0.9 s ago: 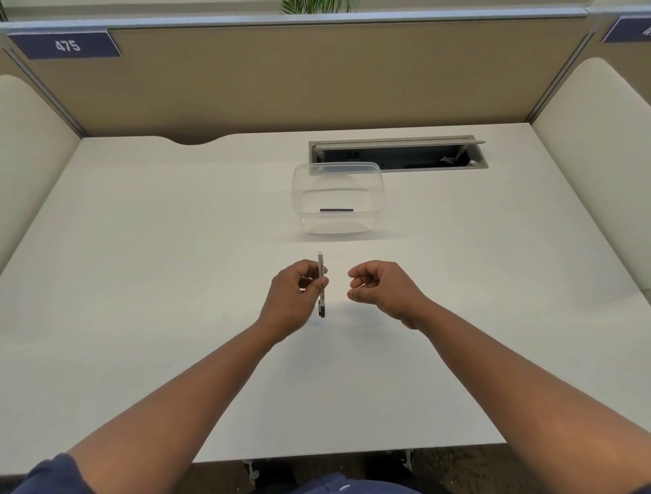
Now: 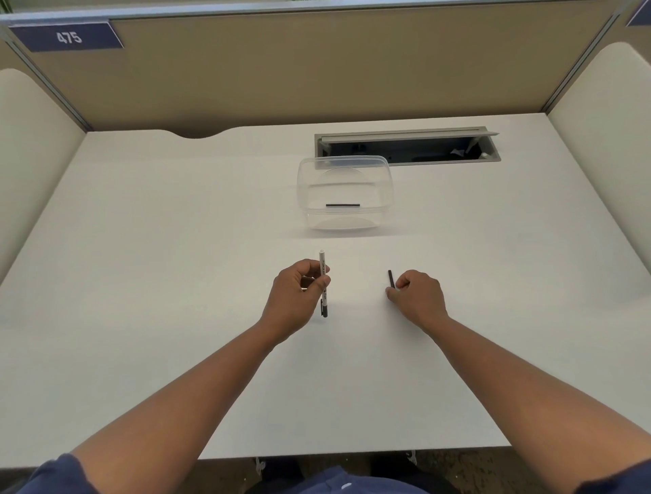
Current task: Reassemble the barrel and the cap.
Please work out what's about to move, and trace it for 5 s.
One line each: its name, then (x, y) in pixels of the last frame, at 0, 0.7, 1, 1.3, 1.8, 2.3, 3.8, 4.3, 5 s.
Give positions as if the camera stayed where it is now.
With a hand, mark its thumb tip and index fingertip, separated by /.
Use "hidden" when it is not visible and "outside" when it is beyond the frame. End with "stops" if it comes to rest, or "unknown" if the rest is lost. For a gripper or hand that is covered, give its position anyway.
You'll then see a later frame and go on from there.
short black tube piece: (392, 280) (373, 259) (361, 255) (361, 258) (360, 263) (361, 265) (356, 278) hidden hidden
left hand: (325, 277)/(329, 273) (327, 278)/(334, 273) (318, 277)/(331, 271) (318, 276)/(329, 265) (316, 279)/(328, 270) (316, 281)/(329, 271) (330, 285)/(337, 292) (333, 283)/(338, 289) (339, 285)/(342, 294)
right hand: (393, 291)/(398, 293) (379, 269)/(383, 266) (371, 261)/(367, 256) (371, 263)/(367, 260) (372, 266)/(365, 262) (373, 267)/(367, 266) (362, 282)/(373, 272) (361, 288)/(382, 272) (371, 289)/(387, 271)

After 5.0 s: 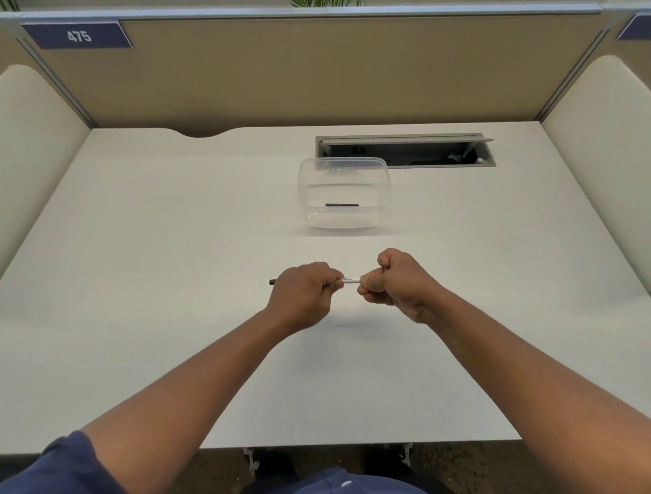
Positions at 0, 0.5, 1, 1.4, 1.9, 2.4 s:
white pen with black cap: (319, 281) (320, 285) (335, 280) (340, 271) stops
left hand: (337, 279)/(340, 288) (338, 282)/(338, 295) (333, 275)/(338, 267) (300, 265)/(309, 263) (305, 279)/(312, 273) (306, 275)/(312, 270)
right hand: (368, 284)/(383, 266) (366, 285)/(377, 274) (367, 283)/(381, 269) (379, 279)/(392, 266) stops

